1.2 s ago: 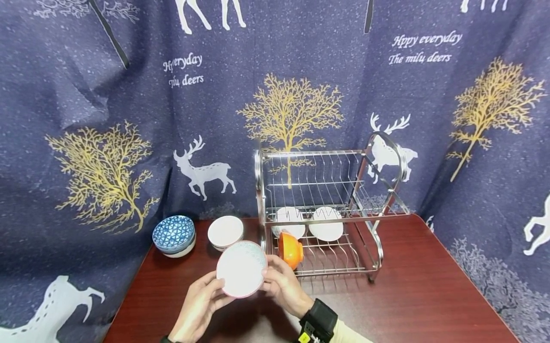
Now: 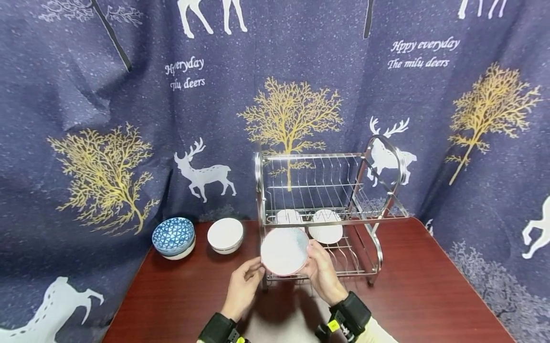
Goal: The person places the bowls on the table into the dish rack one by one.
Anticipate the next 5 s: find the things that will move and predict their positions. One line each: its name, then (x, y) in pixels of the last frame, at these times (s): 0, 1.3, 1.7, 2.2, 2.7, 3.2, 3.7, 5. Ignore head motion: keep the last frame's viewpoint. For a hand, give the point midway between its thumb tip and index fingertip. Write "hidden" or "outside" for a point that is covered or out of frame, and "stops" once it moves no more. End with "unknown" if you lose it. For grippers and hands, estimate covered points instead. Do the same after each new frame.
pale blue patterned bowl: (284, 251) (316, 240) (317, 243) (310, 244) (304, 247) stops
right hand: (301, 246) (330, 239) (323, 242) (309, 249) (302, 251) (297, 253) (299, 252) (305, 246)

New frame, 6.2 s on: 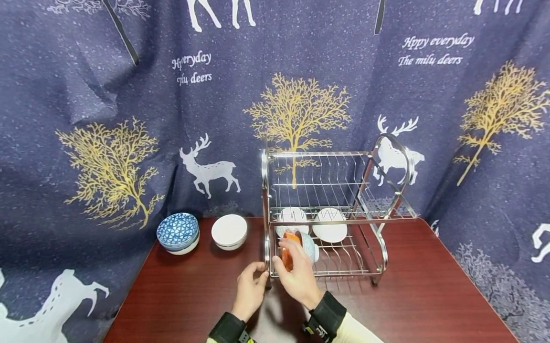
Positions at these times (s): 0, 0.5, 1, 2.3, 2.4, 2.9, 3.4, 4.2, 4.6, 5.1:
left hand: (266, 272) (264, 273) (255, 271) (211, 239) (212, 237) (213, 240) (211, 230) (208, 232) (206, 238) (209, 245)
right hand: (276, 251) (269, 253) (268, 253) (264, 255) stops

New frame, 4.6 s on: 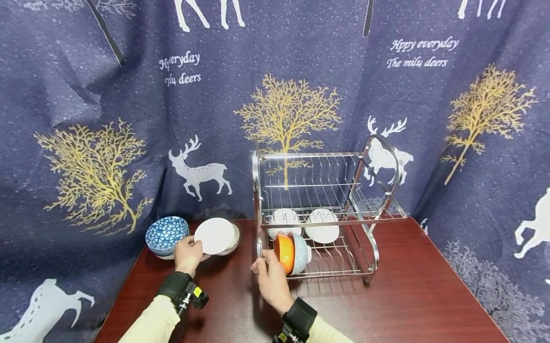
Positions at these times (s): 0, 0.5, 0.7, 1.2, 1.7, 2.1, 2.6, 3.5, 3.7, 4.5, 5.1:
plain white bowl: (214, 235) (216, 241) (219, 244) (229, 256) (233, 261) (237, 261) (241, 263) (265, 259) (274, 256) (305, 245) (323, 239)
left hand: (197, 241) (199, 248) (202, 251) (210, 258) (212, 260) (216, 260) (222, 261) (238, 256) (246, 260) (259, 261) (260, 265)
right hand: (256, 259) (256, 260) (257, 260) (255, 259) (257, 257) (260, 260) (263, 264) (284, 260) (292, 258) (324, 250) (329, 252)

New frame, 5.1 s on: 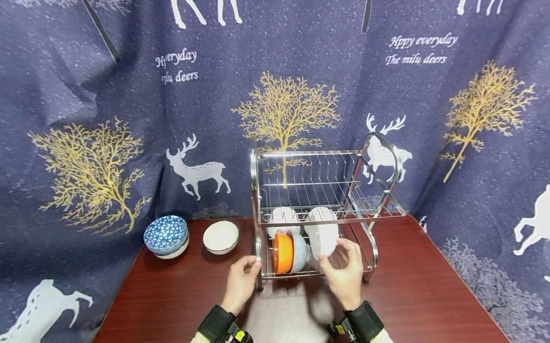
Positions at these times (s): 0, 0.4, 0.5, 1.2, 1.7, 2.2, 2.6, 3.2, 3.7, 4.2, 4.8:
plain white bowl: (321, 237) (320, 238) (318, 239) (309, 247) (309, 247) (310, 248) (308, 247) (311, 252) stops
left hand: (259, 263) (259, 264) (259, 264) (259, 264) (258, 264) (258, 264) (258, 265) (258, 269) (251, 266) (233, 262) (217, 255)
right hand: (328, 250) (320, 249) (318, 249) (309, 252) (309, 252) (312, 249) (305, 245) (280, 246) (265, 251) (257, 255) (257, 254)

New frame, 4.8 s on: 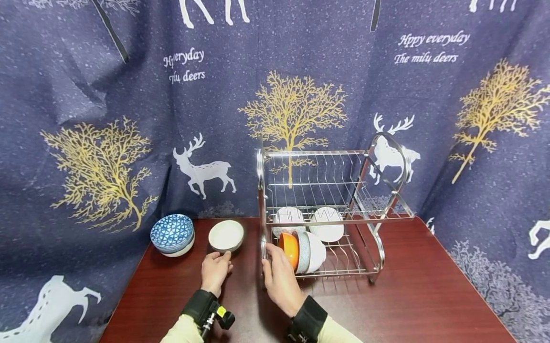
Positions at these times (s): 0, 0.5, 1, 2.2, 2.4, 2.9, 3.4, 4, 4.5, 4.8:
cream patterned bowl: (226, 236) (226, 236) (225, 236) (223, 243) (223, 246) (226, 247) (231, 256) (240, 264) (247, 267) (255, 267)
left hand: (222, 254) (220, 250) (216, 246) (213, 256) (213, 259) (216, 262) (219, 271) (224, 272) (234, 275) (241, 273)
right hand: (263, 254) (263, 258) (261, 260) (261, 260) (261, 260) (262, 261) (261, 257) (262, 265) (269, 268) (274, 268)

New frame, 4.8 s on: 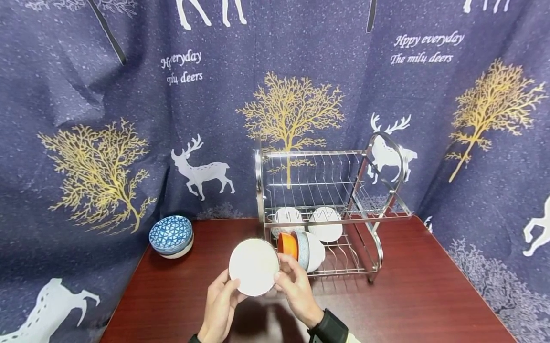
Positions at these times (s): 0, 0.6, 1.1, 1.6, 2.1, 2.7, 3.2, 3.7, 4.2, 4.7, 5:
cream patterned bowl: (254, 267) (286, 257) (313, 247) (330, 239) (340, 237) (331, 244) (323, 247) (323, 246) (324, 246) (321, 245) (332, 250)
left hand: (241, 273) (253, 261) (264, 262) (265, 264) (264, 264) (264, 265) (264, 265) (264, 264) (264, 265) (263, 268) (263, 270)
right hand: (273, 268) (305, 256) (332, 247) (349, 241) (351, 241) (333, 247) (323, 250) (323, 248) (323, 248) (315, 242) (297, 241)

